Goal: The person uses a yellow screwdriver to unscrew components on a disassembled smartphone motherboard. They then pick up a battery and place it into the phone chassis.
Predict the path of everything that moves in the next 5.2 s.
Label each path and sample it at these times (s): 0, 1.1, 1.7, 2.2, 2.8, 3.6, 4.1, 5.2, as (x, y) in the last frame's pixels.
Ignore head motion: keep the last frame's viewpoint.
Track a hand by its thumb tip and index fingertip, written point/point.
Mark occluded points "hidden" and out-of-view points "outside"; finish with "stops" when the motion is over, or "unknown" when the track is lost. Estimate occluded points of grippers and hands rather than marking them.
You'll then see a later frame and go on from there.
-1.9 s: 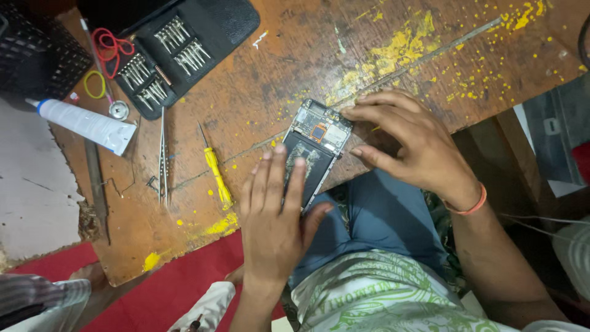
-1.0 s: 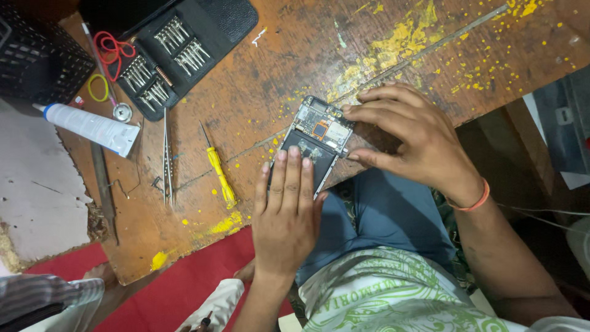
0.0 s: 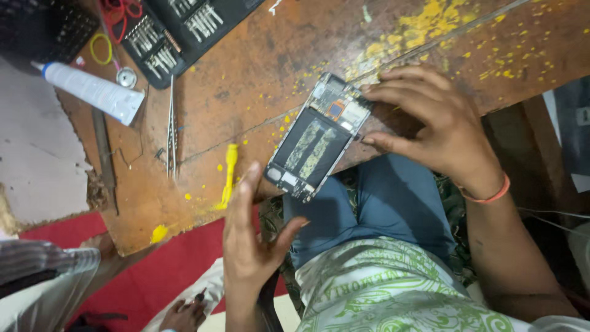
opened smartphone chassis: (318, 137) (326, 129) (328, 129) (330, 131) stops
yellow screwdriver: (230, 168) (207, 119) stops
left hand: (305, 216)/(245, 174) (353, 194)/(323, 145) (346, 172)/(325, 146) (345, 171)/(328, 145) (344, 172)/(329, 151) (342, 174)/(329, 154) (343, 174)/(329, 153) (346, 183)/(310, 149)
right hand: (369, 144)/(370, 93) (370, 140)/(371, 94) (370, 140)/(373, 99) (371, 139)/(374, 99) (373, 143)/(375, 106) (366, 142)/(372, 106) (367, 141)/(374, 107) (370, 145)/(371, 128)

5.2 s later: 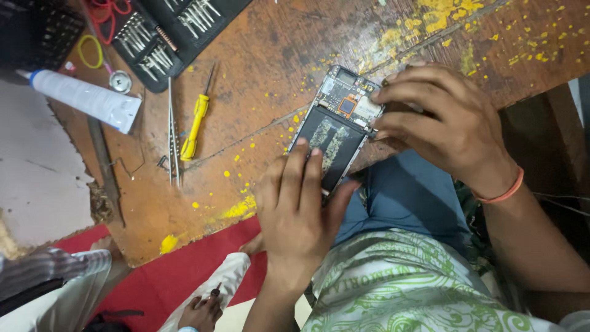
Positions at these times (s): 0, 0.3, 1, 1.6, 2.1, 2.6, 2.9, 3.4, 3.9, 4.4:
opened smartphone chassis: (336, 130) (337, 140) (344, 147) (342, 143) (340, 140) (338, 138) stops
black phone battery: (327, 146) (331, 152) (333, 157) (335, 153) (333, 153) (332, 149) (334, 146) (334, 146) (339, 147) (341, 148)
left hand: (354, 181)/(314, 148) (358, 176)/(314, 139) (313, 152)/(303, 137) (339, 181)/(317, 160) (338, 175)/(315, 141) (331, 173)/(311, 143) (322, 137)/(298, 110) (331, 131)/(325, 106) (320, 150)/(328, 107) (320, 150)/(327, 110)
right hand: (379, 138)/(380, 121) (372, 154)/(371, 132) (367, 169)/(359, 82) (365, 171)/(354, 94) (358, 167)/(361, 131) (355, 174)/(364, 132) (354, 170)/(362, 129) (353, 171)/(364, 129) (353, 170)/(363, 129) (352, 167)/(356, 119)

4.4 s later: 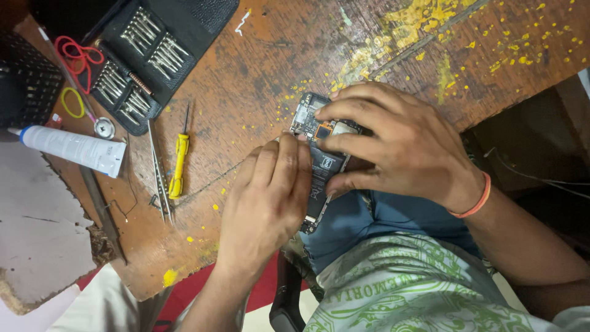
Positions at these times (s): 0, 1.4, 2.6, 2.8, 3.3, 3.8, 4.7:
left hand: (297, 178)/(297, 138) (299, 181)/(299, 134) (299, 181)/(298, 138) (299, 184)/(300, 140) (300, 182)/(301, 139) (301, 183)/(301, 141) (310, 190)/(300, 147)
right hand: (329, 195)/(328, 145) (332, 197)/(330, 136) (330, 198)/(330, 141) (331, 198)/(332, 142) (332, 198)/(331, 144) (333, 200)/(331, 143) (327, 198)/(327, 100)

